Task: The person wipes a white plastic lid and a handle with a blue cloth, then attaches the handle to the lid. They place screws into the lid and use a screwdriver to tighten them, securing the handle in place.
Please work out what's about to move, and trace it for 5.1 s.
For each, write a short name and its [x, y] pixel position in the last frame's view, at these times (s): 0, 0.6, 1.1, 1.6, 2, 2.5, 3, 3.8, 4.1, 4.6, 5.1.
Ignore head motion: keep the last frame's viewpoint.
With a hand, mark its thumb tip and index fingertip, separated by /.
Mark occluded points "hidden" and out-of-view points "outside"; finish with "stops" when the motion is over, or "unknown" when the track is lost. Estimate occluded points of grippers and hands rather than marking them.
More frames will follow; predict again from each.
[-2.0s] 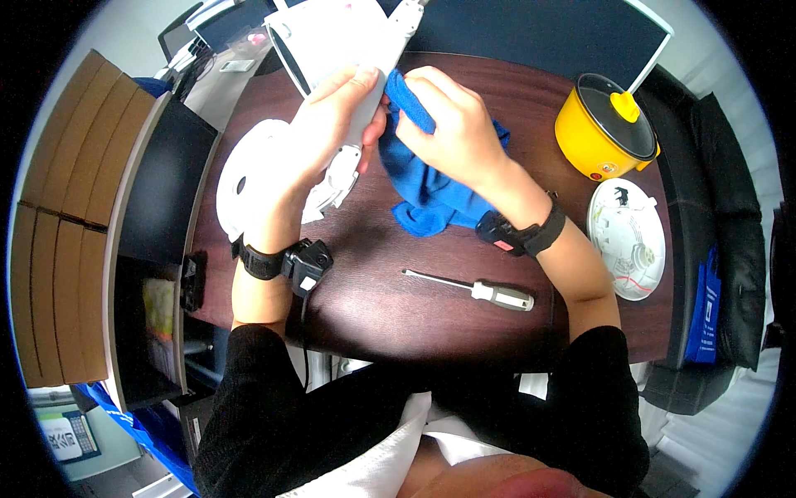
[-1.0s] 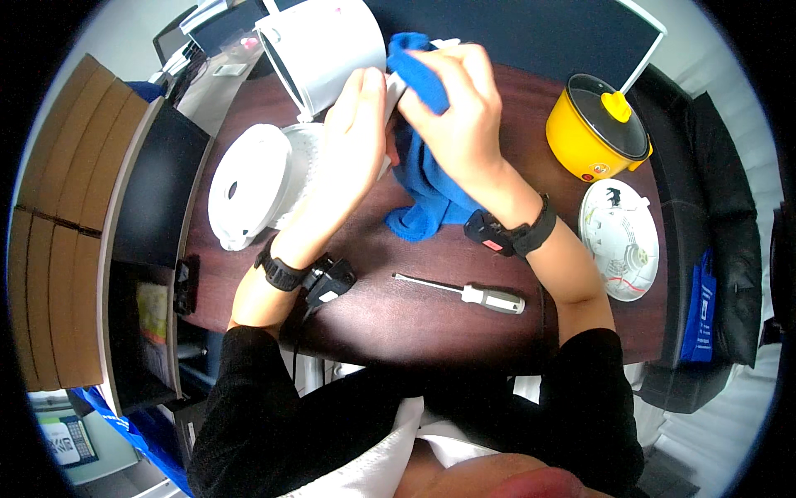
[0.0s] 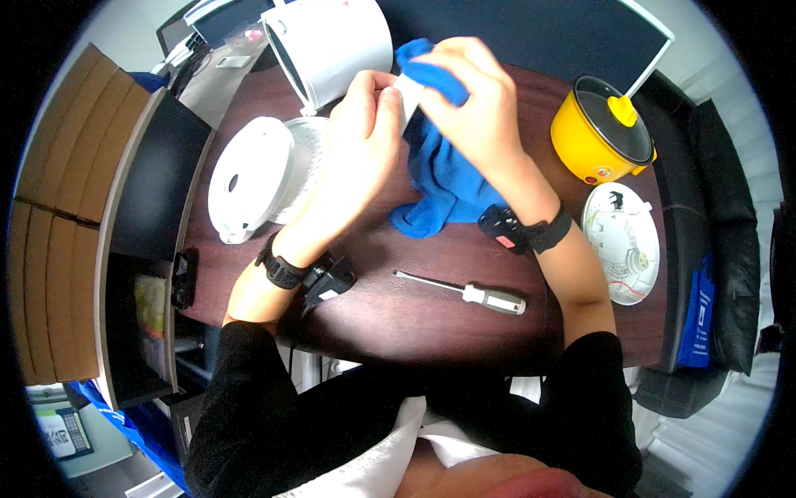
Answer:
blue cloth: [438, 159] [450, 152] [441, 163] [437, 170] [440, 156] [430, 170] [437, 168] [437, 151] [431, 145] [381, 171] [404, 164]
white curved plastic handle: [405, 97] [410, 98] [395, 106] [379, 95] [396, 96] [373, 107] [385, 93] [374, 80] [371, 59] [348, 62] [317, 58]
left hand: [393, 89]/[401, 87] [425, 122]/[403, 85] [414, 125]/[398, 62] [401, 111]/[387, 48] [410, 122]/[396, 56] [383, 91]/[396, 58] [373, 59]/[399, 85] [357, 52]/[388, 86] [349, 36]/[386, 69] [314, 37]/[365, 51] [312, 59]/[340, 62]
right hand: [420, 86]/[421, 64] [437, 78]/[433, 58] [421, 102]/[411, 81] [410, 110]/[399, 90] [422, 91]/[414, 69] [413, 109]/[401, 82] [422, 86]/[431, 48] [425, 78]/[434, 46] [435, 74]/[441, 40] [357, 181]/[353, 146] [400, 118]/[391, 87]

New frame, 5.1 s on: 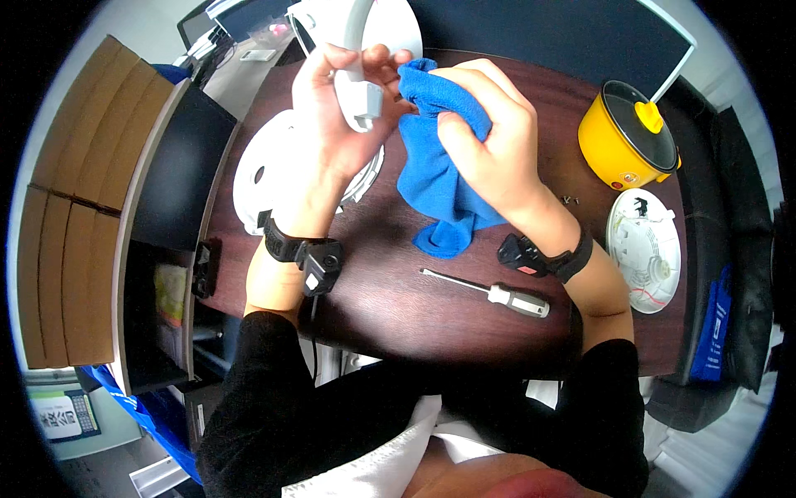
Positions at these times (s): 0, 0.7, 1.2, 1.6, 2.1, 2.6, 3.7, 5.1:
blue cloth: [438, 162] [434, 168] [394, 200] [421, 199] [483, 139] [468, 156] [459, 193] [465, 161]
white curved plastic handle: [351, 52] [341, 56] [335, 82] [326, 56] [421, 75] [435, 87] [439, 94] [420, 73]
left hand: [346, 53]/[374, 58] [331, 61]/[391, 33] [327, 33]/[390, 32] [326, 25]/[383, 20] [398, 46]/[456, 84] [403, 46]/[456, 100] [438, 80]/[456, 69] [428, 107]/[434, 40]
right hand: [434, 116]/[426, 84] [431, 117]/[423, 78] [386, 212]/[375, 171] [425, 195]/[398, 154] [507, 62]/[527, 18] [458, 88]/[461, 40] [449, 81]/[458, 44] [465, 74]/[466, 31]

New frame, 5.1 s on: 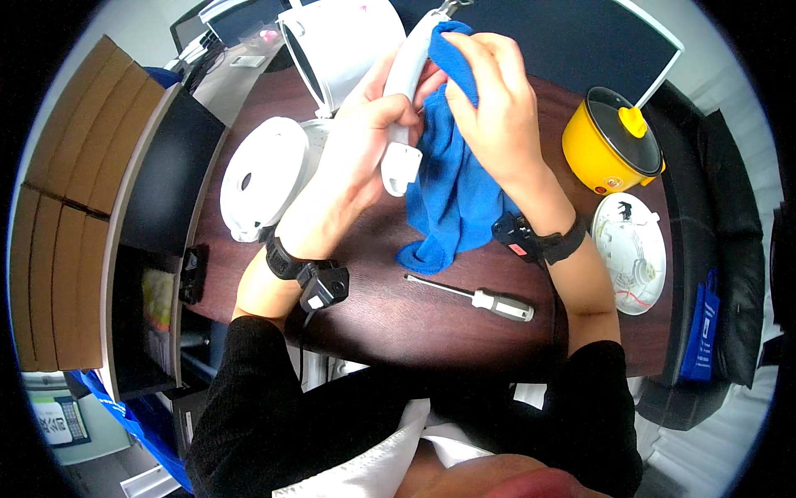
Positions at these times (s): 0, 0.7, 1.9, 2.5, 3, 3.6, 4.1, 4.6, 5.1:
blue cloth: [448, 168] [437, 197] [447, 174] [428, 201] [443, 169] [414, 206] [427, 208] [453, 164] [412, 233]
white curved plastic handle: [405, 81] [387, 79] [408, 94] [392, 84] [397, 88] [393, 75] [409, 84] [402, 107] [378, 81]
left hand: [412, 115]/[420, 48] [376, 58]/[403, 41] [405, 73]/[413, 52] [386, 63]/[409, 50] [388, 61]/[406, 40] [378, 51]/[423, 47] [398, 63]/[439, 62] [399, 63]/[422, 58] [362, 43]/[411, 36]
right hand: [449, 82]/[451, 40] [409, 144]/[385, 124] [438, 85]/[435, 53] [408, 146]/[384, 129] [443, 87]/[441, 53] [392, 154]/[381, 124] [403, 143]/[389, 120] [471, 71]/[472, 47] [379, 200]/[364, 180]

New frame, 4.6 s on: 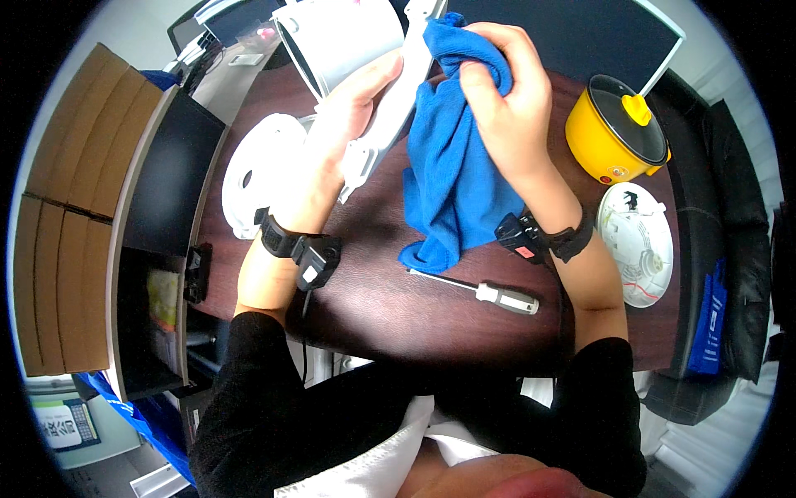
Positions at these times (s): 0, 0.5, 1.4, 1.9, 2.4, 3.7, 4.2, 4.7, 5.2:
blue cloth: [450, 156] [410, 227] [449, 161] [455, 148] [449, 159] [495, 155] [468, 175] stops
white curved plastic handle: [398, 100] [372, 74] [410, 87] [415, 85] [403, 85] [331, 67] [341, 81] [406, 118] [493, 214]
left hand: [392, 55]/[416, 50] [353, 37]/[404, 27] [406, 67]/[418, 45] [419, 69]/[432, 58] [402, 61]/[421, 53] [323, 34]/[351, 47] [344, 47]/[364, 63] [434, 88]/[437, 78] [488, 237]/[512, 211]
right hand: [465, 60]/[465, 35] [376, 194]/[360, 175] [440, 81]/[444, 59] [473, 55]/[480, 33] [457, 66]/[458, 44] [518, 29]/[521, 5] [450, 122]/[445, 86] [576, 160]/[579, 135] [526, 246]/[539, 188]

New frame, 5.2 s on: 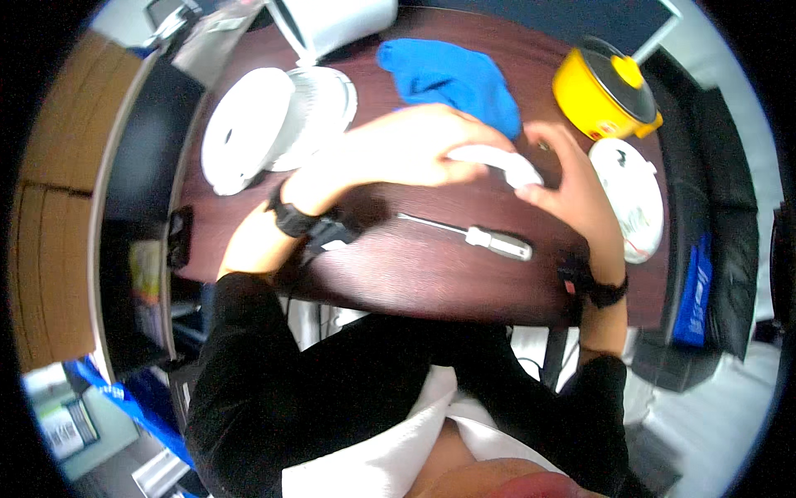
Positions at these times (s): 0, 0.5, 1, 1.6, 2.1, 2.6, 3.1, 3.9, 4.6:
white curved plastic handle: [483, 154] [490, 122] [530, 87] [546, 73] [493, 15] outside outside outside outside
white plastic lid: [246, 129] [246, 129] [245, 121] [238, 66] [360, 83] [362, 80] [381, 87] [372, 61] [348, 104]
left hand: [480, 175]/[503, 151] [346, 105]/[325, 64] [275, 130]/[268, 103] [156, 111]/[156, 99] [292, 83]/[298, 72] [300, 86]/[307, 71] [364, 168]/[353, 135] [358, 142]/[357, 98] [305, 147]/[243, 113]
right hand: [517, 188]/[529, 132] [530, 166]/[534, 169] [568, 135]/[555, 150] [586, 136]/[566, 136] [518, 50]/[493, 48] [472, 60]/[468, 49] [496, 16]/[494, 40] [494, 34]/[490, 39] [508, 40]/[497, 58]

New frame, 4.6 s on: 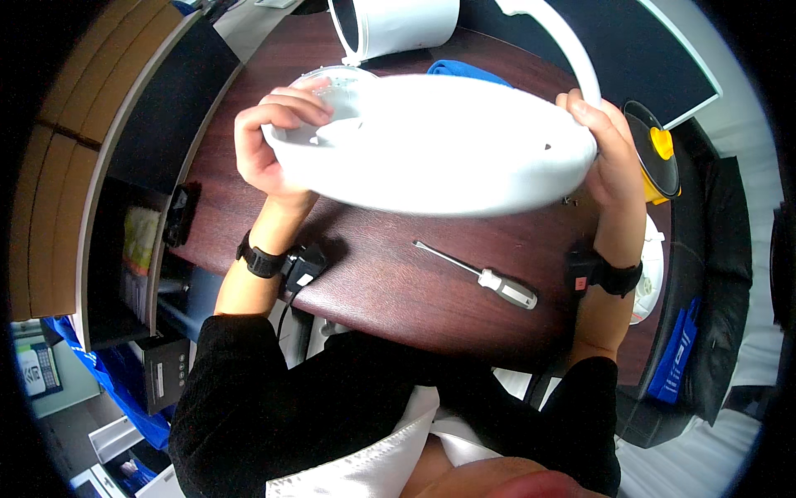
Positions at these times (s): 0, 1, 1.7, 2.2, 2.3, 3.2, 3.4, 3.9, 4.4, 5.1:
white curved plastic handle: [566, 40] [591, 69] [573, 60] [568, 66] [585, 60] [510, 62] [481, 73] [454, 89] [466, 96] [445, 67]
white plastic lid: [433, 143] [439, 96] [462, 81] [419, 88] [418, 92] [406, 92] [405, 97] [413, 105] [427, 110] [377, 92]
left hand: [350, 160]/[291, 105] [300, 70]/[351, 62] [389, 130]/[401, 105] [353, 113]/[369, 82] [352, 114]/[369, 86] [362, 115]/[368, 90] [362, 119]/[370, 96] [383, 137]/[383, 103] [410, 179]/[396, 129] [352, 124]/[347, 84]
right hand: [574, 103]/[557, 115] [575, 79]/[566, 86] [597, 95]/[573, 81] [545, 103]/[531, 103] [547, 106]/[533, 108] [473, 142]/[486, 118] [471, 156]/[489, 132] [452, 148]/[479, 137] [466, 120]/[461, 141] [453, 125]/[481, 105]

